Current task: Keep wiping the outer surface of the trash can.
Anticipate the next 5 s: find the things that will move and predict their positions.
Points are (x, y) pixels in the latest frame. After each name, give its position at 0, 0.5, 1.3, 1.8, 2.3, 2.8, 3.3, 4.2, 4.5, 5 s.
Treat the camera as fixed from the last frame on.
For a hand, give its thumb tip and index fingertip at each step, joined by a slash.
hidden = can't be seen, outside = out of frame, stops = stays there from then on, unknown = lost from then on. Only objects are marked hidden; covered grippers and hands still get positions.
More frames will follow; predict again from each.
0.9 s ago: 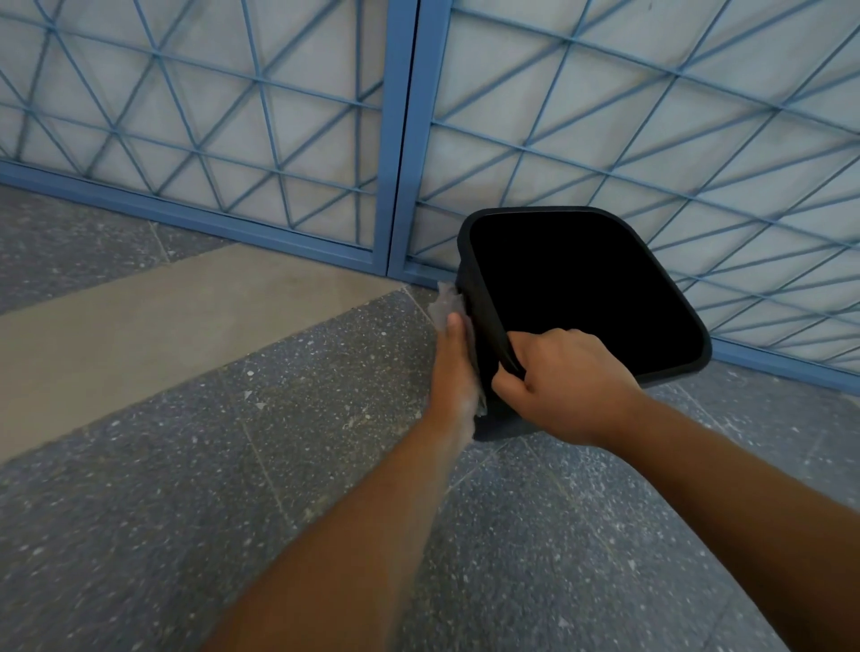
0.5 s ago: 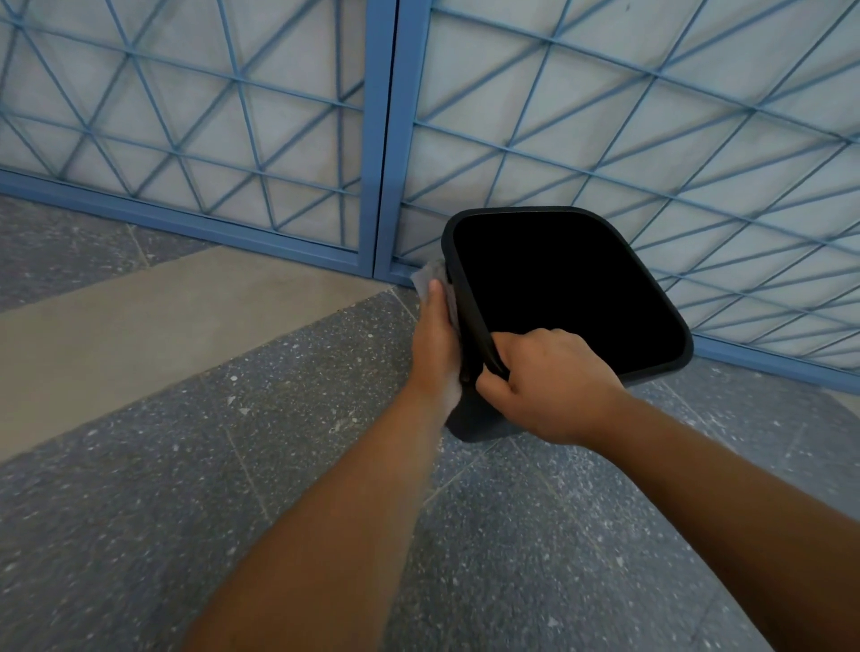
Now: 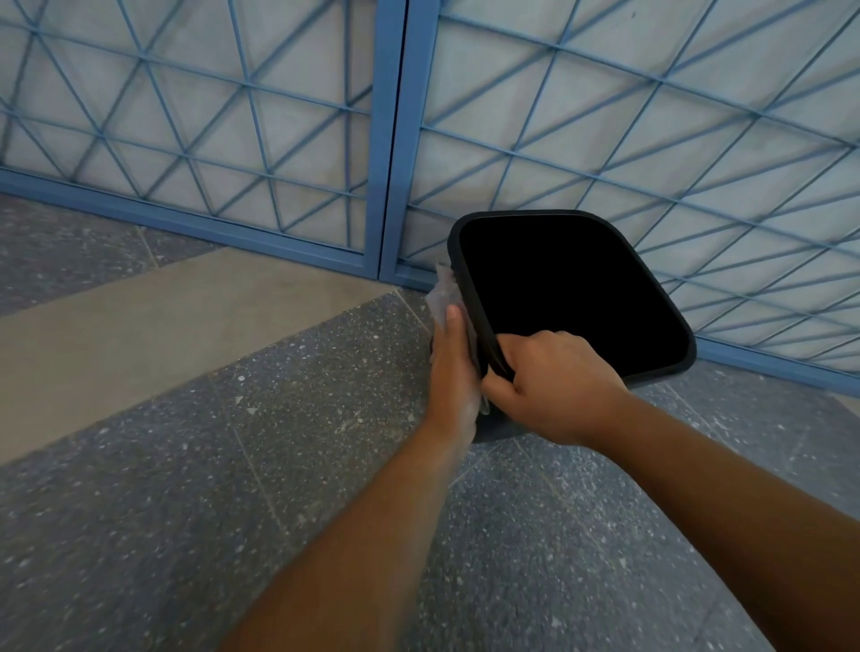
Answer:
black plastic trash can: (559, 319) (558, 320) (560, 316) (559, 318) (558, 316) (555, 310) (547, 306) (554, 321) (555, 319) (558, 331)
gray cloth rag: (447, 307) (440, 293) (450, 314) (439, 298) (447, 304) (434, 278) (424, 322) (449, 355) (434, 379) (427, 332)
left hand: (455, 304)/(481, 303) (444, 283)/(478, 290) (459, 313)/(488, 312) (449, 285)/(468, 292) (454, 304)/(489, 301) (454, 270)/(461, 265) (427, 311)/(453, 319) (457, 340)/(456, 336) (442, 379)/(446, 378) (432, 264)/(431, 307)
right hand: (482, 367)/(511, 380) (481, 367)/(513, 378) (484, 366)/(510, 378) (481, 365)/(508, 375) (481, 363)/(512, 376) (477, 363)/(511, 373) (479, 366)/(511, 375) (490, 323)/(518, 369) (489, 323)/(518, 369) (529, 311)/(533, 307)

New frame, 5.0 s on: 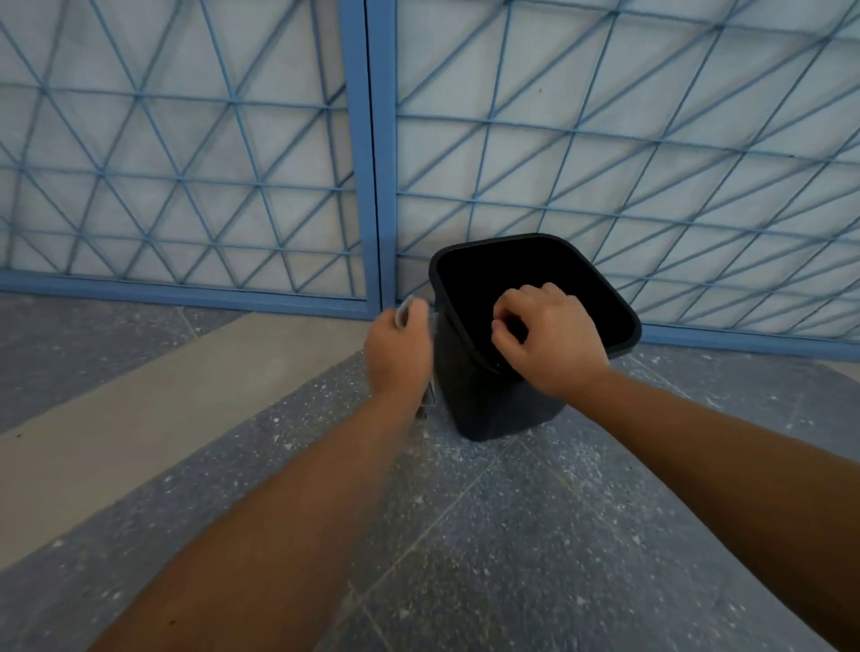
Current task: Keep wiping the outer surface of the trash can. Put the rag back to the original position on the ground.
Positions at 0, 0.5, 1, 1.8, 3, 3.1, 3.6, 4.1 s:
black plastic trash can: (521, 335) (529, 336) (561, 324) (559, 313) stops
gray cloth rag: (421, 352) (438, 346) (466, 315) (447, 286) (381, 356) stops
left hand: (417, 298)/(420, 332) (468, 305)/(450, 306) (501, 271)/(477, 282) (464, 293)/(437, 257) (369, 360)/(364, 351) (359, 351)/(366, 338) (354, 355)/(360, 324) (357, 352)/(368, 342)
right hand: (495, 322)/(499, 319) (633, 318)/(637, 333) (677, 332)/(684, 349) (485, 229)/(457, 307) (403, 312)/(398, 314) (406, 320)/(403, 320) (399, 353)/(406, 341) (393, 375)/(394, 366)

